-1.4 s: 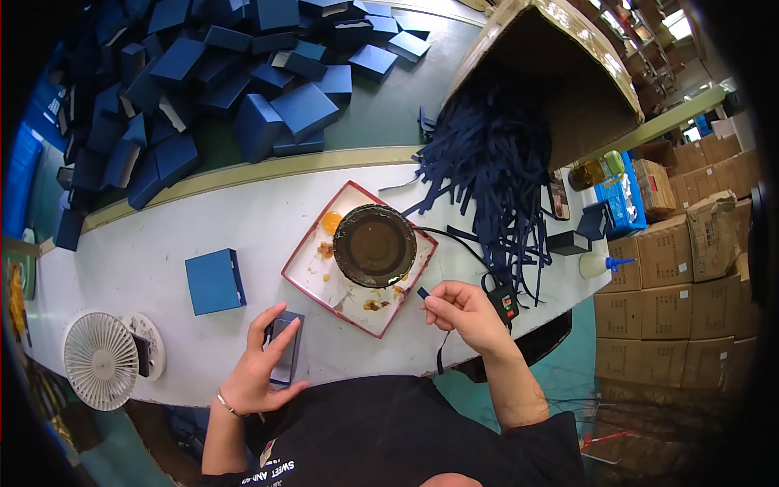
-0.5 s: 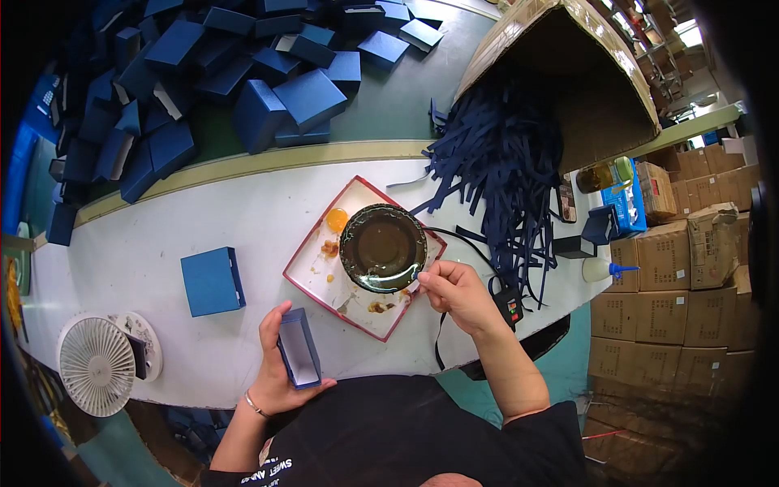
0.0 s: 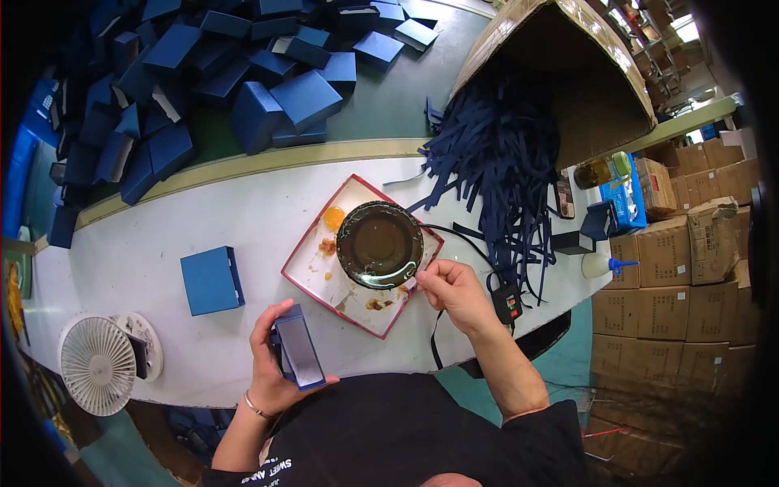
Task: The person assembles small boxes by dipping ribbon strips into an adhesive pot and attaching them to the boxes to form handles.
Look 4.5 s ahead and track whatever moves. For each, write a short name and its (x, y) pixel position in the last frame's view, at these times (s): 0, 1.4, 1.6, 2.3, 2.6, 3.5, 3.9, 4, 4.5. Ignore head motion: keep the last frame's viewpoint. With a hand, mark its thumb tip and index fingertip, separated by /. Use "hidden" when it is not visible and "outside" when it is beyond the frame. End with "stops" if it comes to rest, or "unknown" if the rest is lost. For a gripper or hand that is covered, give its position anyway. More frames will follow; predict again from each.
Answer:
blue cardboard box sleeve: (297, 348) (330, 335) (327, 335) (323, 335) (329, 343) (347, 337) stops
navy ribbon strip: (435, 334) (402, 335) (401, 331) (423, 329) (425, 341) (413, 337) (412, 335) (412, 335) (425, 350)
left hand: (339, 383)/(275, 309) (357, 358)/(359, 340) (356, 358)/(353, 334) (338, 349)/(318, 309) (344, 359)/(326, 318) (362, 353)/(357, 312) (363, 352)/(356, 310) unknown
right hand: (419, 272)/(425, 287) (363, 361)/(375, 359) (360, 367)/(371, 356) (495, 309)/(493, 305) (477, 281)/(471, 286) (420, 274)/(422, 285) (416, 272)/(422, 283) (416, 273)/(422, 284) (428, 296)/(429, 303)

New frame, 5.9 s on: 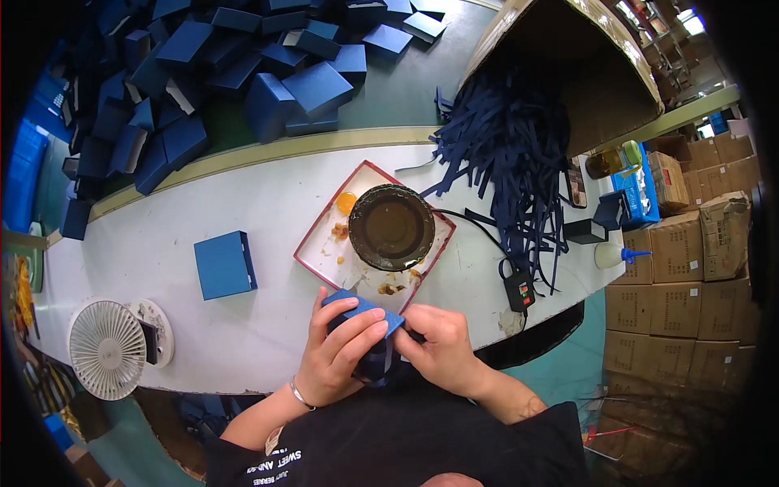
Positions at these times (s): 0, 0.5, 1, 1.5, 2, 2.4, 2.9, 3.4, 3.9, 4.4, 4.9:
blue cardboard box sleeve: (363, 331) (350, 342) (223, 359) (211, 363) stops
navy ribbon strip: (387, 359) (406, 342) (264, 333) (260, 327) stops
blue cardboard box sleeve: (225, 265) (225, 265) (225, 265) (239, 265) (291, 303) (291, 303) (298, 298) (310, 313) (313, 312) (308, 313) (341, 313)
navy ribbon strip: hidden hidden (521, 244) (519, 269) (432, 349) (405, 351) (441, 321) (446, 310) (441, 307) (439, 308) (426, 329)
left hand: (382, 356)/(385, 325) (365, 366)/(356, 319) (253, 388)/(200, 326) (238, 300)/(233, 224) (398, 387)/(403, 358) (406, 365)/(403, 362) (308, 328)/(297, 253) (334, 339)/(293, 278) (344, 340)/(299, 276) (352, 342)/(278, 276) (368, 336)/(346, 275)
right hand: (392, 328)/(408, 331) (431, 317)/(434, 314) (528, 257)/(528, 270) (518, 283)/(517, 280) (445, 365)/(438, 357) (414, 368)/(408, 346) (456, 306)/(449, 304) (441, 261)/(438, 266) (431, 255)/(433, 262) (428, 256)/(432, 263) (405, 330)/(413, 328)

